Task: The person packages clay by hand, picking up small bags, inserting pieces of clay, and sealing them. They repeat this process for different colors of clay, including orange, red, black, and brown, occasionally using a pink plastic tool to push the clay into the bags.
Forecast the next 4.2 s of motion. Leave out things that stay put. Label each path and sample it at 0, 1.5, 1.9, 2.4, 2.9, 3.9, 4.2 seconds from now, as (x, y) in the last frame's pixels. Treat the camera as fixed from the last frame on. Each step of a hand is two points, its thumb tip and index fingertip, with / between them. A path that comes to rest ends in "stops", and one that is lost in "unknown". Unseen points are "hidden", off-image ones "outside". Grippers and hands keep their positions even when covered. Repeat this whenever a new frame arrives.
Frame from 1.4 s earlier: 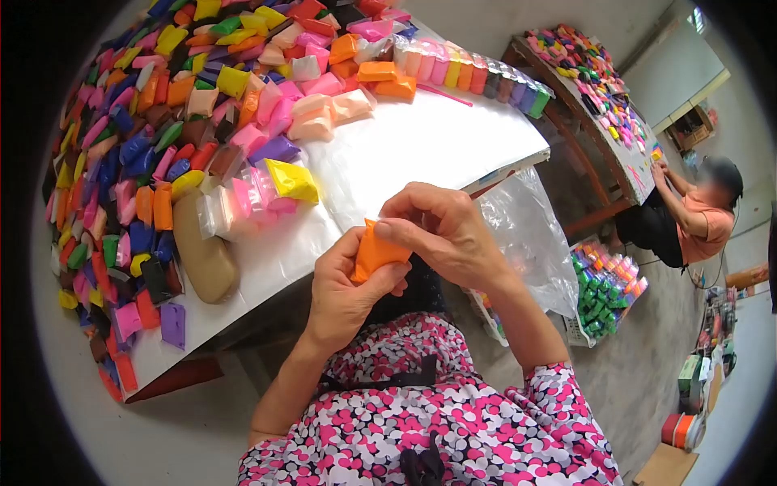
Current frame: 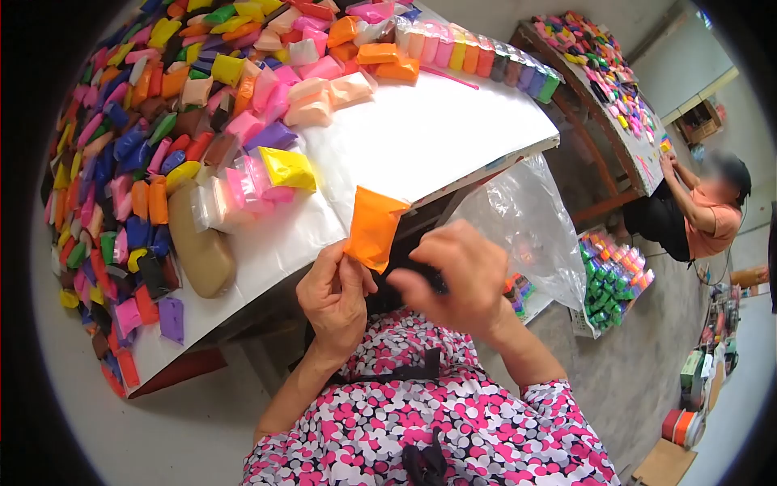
orange clay bag: (374, 227) (408, 226) (362, 151) (307, 148) (304, 147) (305, 156) (307, 156)
left hand: (350, 255)/(360, 242) (384, 265)/(377, 252) (325, 239)/(325, 217) (283, 192)/(254, 121) (282, 188)/(262, 135) (276, 193)/(256, 135) (261, 242)/(247, 207)
right hand: (400, 260)/(421, 246) (384, 246)/(435, 183) (362, 170)/(362, 99) (319, 170)/(295, 116) (316, 170)/(301, 128) (319, 182)/(310, 145) (320, 185)/(312, 139)

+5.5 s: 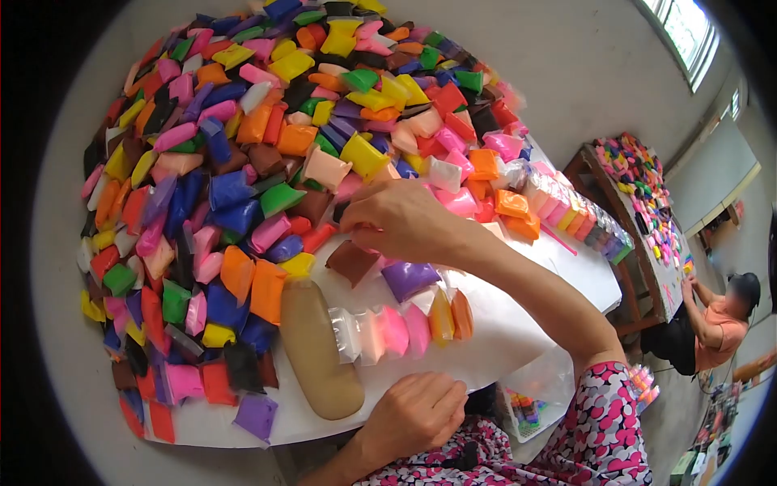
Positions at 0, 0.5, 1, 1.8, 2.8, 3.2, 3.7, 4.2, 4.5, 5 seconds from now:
red clay bag: (318, 237) (319, 235) (351, 168) (532, 365) (525, 351) (525, 352) (530, 358) (540, 371) (534, 370) (529, 377)
left hand: (457, 403)/(461, 392) (454, 404)/(457, 393) (451, 401)/(456, 389) (525, 387)/(522, 359) (518, 371)/(516, 370) (513, 369)/(510, 367) (517, 375)/(515, 370) (522, 388)/(516, 397) (515, 383)/(514, 387) (505, 396)/(509, 397)
right hand: (360, 234)/(356, 227) (341, 221)/(338, 214) (372, 143)/(374, 137) (548, 345)/(544, 343) (530, 366)/(540, 359) (535, 370)/(546, 362) (535, 372)/(544, 372) (548, 384)/(556, 390) (539, 382)/(549, 387) (537, 392)/(548, 394)

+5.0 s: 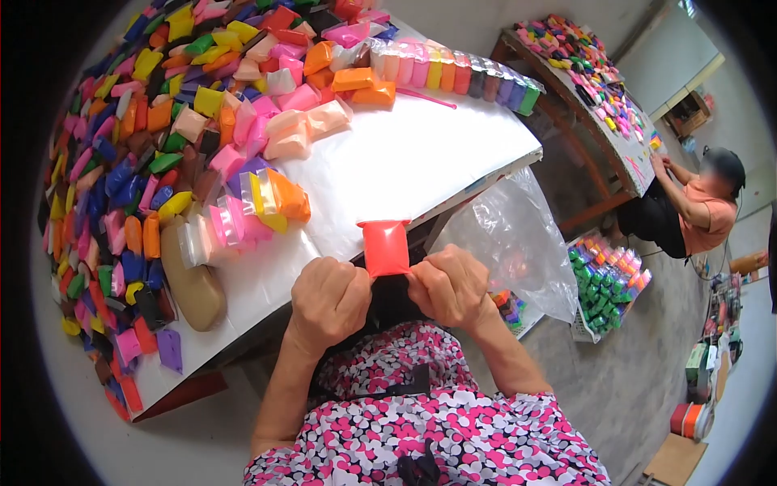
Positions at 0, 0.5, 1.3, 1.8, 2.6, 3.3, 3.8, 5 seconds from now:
red clay bag: (385, 247) (392, 263) (390, 249) (344, 167) (308, 180) (326, 181) (386, 253) (422, 321)
left hand: (364, 276)/(362, 276) (364, 288)/(364, 285) (355, 271)/(355, 262) (295, 265)/(291, 253) (276, 243)/(272, 219) (298, 232)/(278, 202) (365, 249)/(365, 250) (415, 293)/(417, 300)
right hand: (410, 267)/(421, 267) (397, 225)/(407, 228) (412, 274)/(365, 224) (340, 194)/(337, 147) (317, 204)/(311, 170) (341, 204)/(336, 154) (396, 275)/(401, 228) (433, 296)/(435, 296)

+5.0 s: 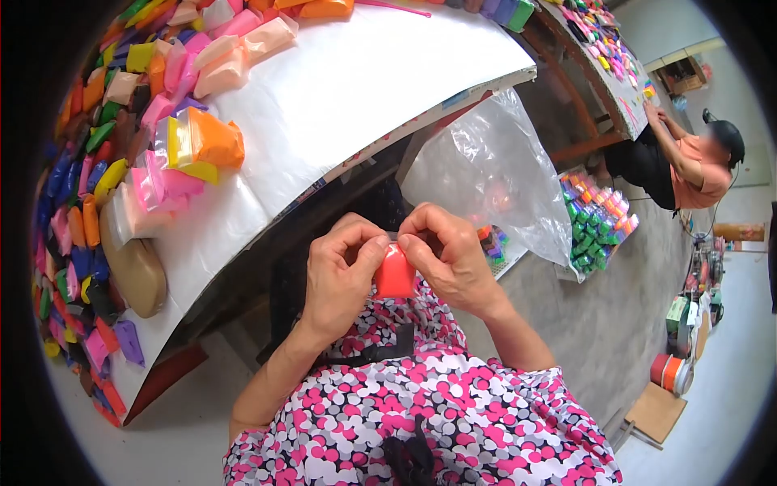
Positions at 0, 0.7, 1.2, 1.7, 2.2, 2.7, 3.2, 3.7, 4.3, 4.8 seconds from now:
red clay bag: (393, 271) (403, 276) (399, 279) (400, 281) (400, 284) (401, 273) (399, 273) (394, 272) (394, 269) (400, 254)
left hand: (383, 237)/(386, 244) (393, 242)/(390, 253) (390, 234)/(388, 249) (392, 234)/(389, 252) (393, 235)/(389, 254) (393, 234)/(391, 250) (402, 254)/(405, 252) (389, 249)/(401, 245) (393, 248)/(402, 244) (400, 247)/(404, 240)
right hand: (406, 239)/(408, 239) (409, 248)/(412, 242) (404, 251)/(413, 244) (410, 251)/(413, 245) (415, 252)/(415, 244) (418, 247)/(420, 247) (415, 246)/(422, 246) (411, 247)/(416, 246) (409, 246)/(414, 244) (415, 239)/(416, 234)

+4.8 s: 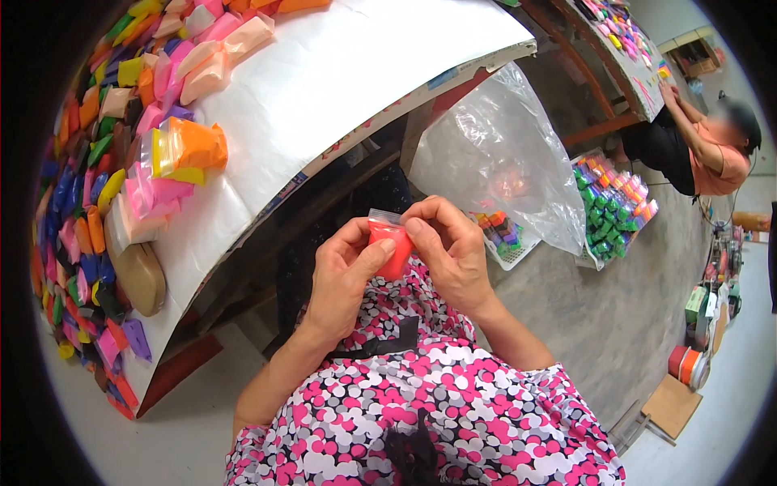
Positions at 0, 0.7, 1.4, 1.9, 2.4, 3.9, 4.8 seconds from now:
red clay bag: (390, 247) (387, 250) (390, 228) (395, 227) (393, 227) (378, 233) (370, 260)
left hand: (389, 239)/(395, 231) (387, 244)/(391, 233) (372, 253)/(364, 249) (358, 257)/(368, 246) (374, 248)/(384, 259) (354, 241)/(365, 273) (352, 240)/(372, 232)
right hand: (405, 230)/(407, 224) (395, 246)/(399, 230) (397, 261)/(404, 259) (400, 271)/(407, 264) (390, 276)/(395, 267) (380, 285)/(382, 272) (393, 243)/(391, 241)

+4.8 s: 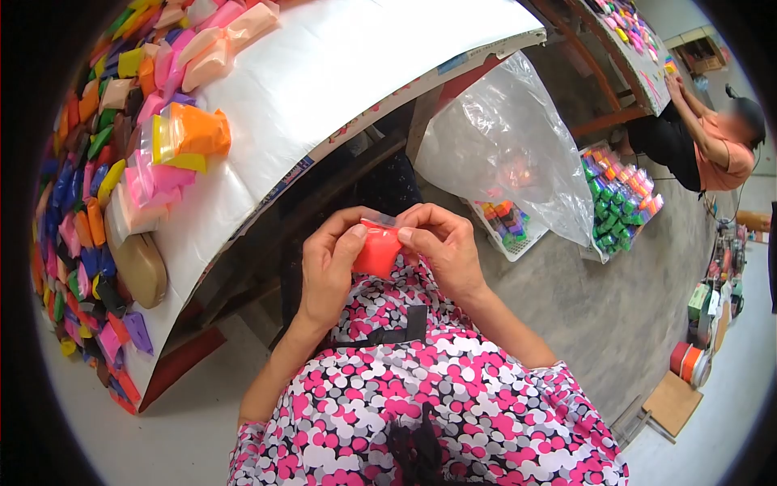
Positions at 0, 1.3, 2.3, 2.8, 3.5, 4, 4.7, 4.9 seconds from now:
red clay bag: (378, 248) (401, 269) (401, 252) (400, 251) (397, 250) (413, 228) (433, 186) (433, 184)
left hand: (359, 227)/(379, 219) (380, 253)/(384, 253) (385, 253)/(389, 253) (381, 255)/(386, 252) (379, 252)/(383, 258) (382, 227)/(387, 234) (407, 162)/(418, 159) (406, 150)/(413, 156)
right hand: (401, 230)/(399, 229) (398, 231)/(395, 233) (396, 252)/(392, 233) (395, 251)/(391, 232) (397, 253)/(393, 226) (395, 237)/(407, 218) (447, 169)/(436, 170) (444, 169)/(442, 155)

